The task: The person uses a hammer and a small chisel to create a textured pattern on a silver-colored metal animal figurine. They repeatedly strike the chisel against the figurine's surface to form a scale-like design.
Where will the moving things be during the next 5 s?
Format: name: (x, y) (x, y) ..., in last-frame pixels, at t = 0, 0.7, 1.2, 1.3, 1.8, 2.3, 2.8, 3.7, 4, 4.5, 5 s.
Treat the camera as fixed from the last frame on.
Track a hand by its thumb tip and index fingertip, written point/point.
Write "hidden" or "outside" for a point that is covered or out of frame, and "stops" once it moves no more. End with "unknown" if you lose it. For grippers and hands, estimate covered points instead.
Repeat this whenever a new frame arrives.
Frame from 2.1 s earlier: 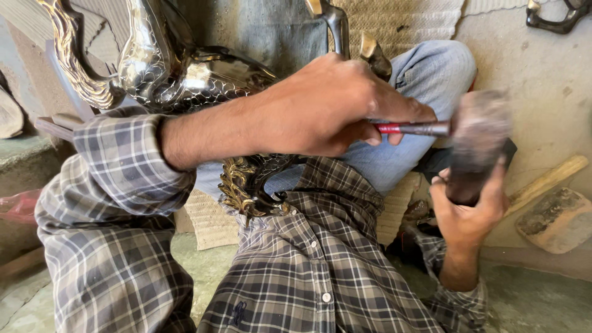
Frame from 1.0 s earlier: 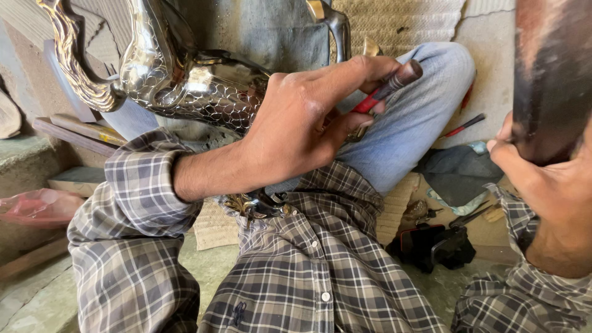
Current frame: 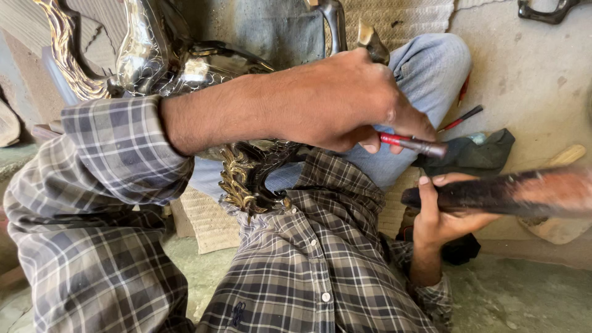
small chisel with red grip: (410, 143) (396, 165) (389, 172) (387, 176) (378, 180) (433, 90) (357, 49) (377, 47) (389, 67) (392, 80) (382, 60)
dark wooden mallet stick: (504, 195) (443, 188) (490, 263) (490, 267) (448, 244) (508, 183) (533, 34) (478, 47) (571, 90) (566, 61) (499, 74)
left hand: (376, 148)/(437, 137) (374, 165)/(391, 170) (366, 168)/(392, 185) (362, 172)/(382, 189) (353, 178)/(390, 206) (392, 84)/(454, 82) (357, 83)/(355, 19) (371, 90)/(394, 21) (370, 101)/(410, 45) (367, 103)/(414, 58) (368, 99)/(395, 46)
right hand: (429, 177)/(512, 188) (412, 183)/(471, 201) (433, 191)/(446, 204) (438, 190)/(449, 203) (434, 186)/(449, 202) (431, 161)/(501, 170) (495, 105)/(550, 69) (503, 106)/(526, 27) (513, 106)/(537, 96) (508, 108)/(541, 58) (455, 147)/(516, 76)

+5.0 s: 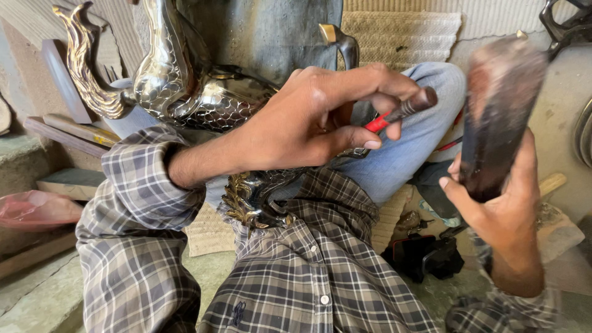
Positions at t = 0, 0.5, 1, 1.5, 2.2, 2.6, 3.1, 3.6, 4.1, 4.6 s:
small chisel with red grip: (396, 114) (405, 186) (396, 199) (386, 211) (23, 134) (61, 132) (66, 138) (76, 121) (76, 112) (79, 133)
dark wooden mallet stick: (497, 120) (477, 202) (445, 219) (482, 283) (418, 178) hidden hidden hidden hidden hidden
silver metal horse figurine: (231, 104) (231, 104) (231, 104) (231, 104) (231, 104) (231, 104) (249, 114) (243, 116) (253, 116) (233, 149)
left hand: (379, 144)/(410, 105) (379, 182)/(434, 186) (370, 200)/(424, 208) (365, 205)/(410, 230) (52, 134)/(7, 111) (74, 132)/(52, 114) (76, 136)/(52, 119) (72, 117)/(64, 93) (73, 90)/(90, 95) (82, 125)/(94, 123)
right hand: (451, 181)/(512, 125) (411, 208)/(476, 197) (413, 213)/(449, 221) (430, 225)/(453, 231) (398, 162)/(452, 149) (413, 172)/(447, 162) (267, 234)/(264, 208) (269, 217)/(254, 213) (278, 216)/(272, 216) (250, 270)/(235, 252)

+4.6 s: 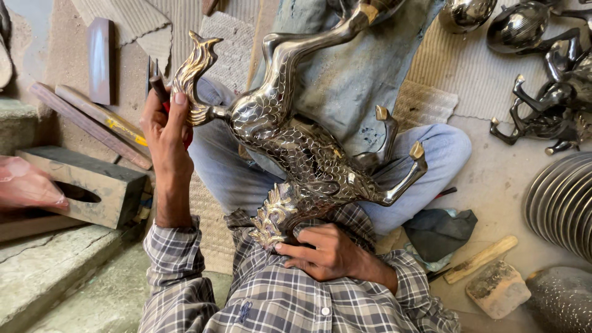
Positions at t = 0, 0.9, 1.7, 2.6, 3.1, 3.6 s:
small chisel with red grip: (166, 105) (132, 138) (95, 133) outside outside outside
dark wooden mallet stick: hidden hidden hidden hidden (492, 204) (563, 129)
silver metal horse figurine: (301, 153) (271, 182) (277, 185) stops
left hand: (175, 98)/(180, 100) (143, 125)/(151, 127) (94, 133)/(111, 118) (422, 17)/outside outside (407, 12)/outside
right hand: (281, 274)/(273, 253) (270, 288)/(249, 265) (312, 297)/(292, 263) (396, 196)/(410, 182) (463, 202)/(498, 191) (483, 158)/(553, 126)

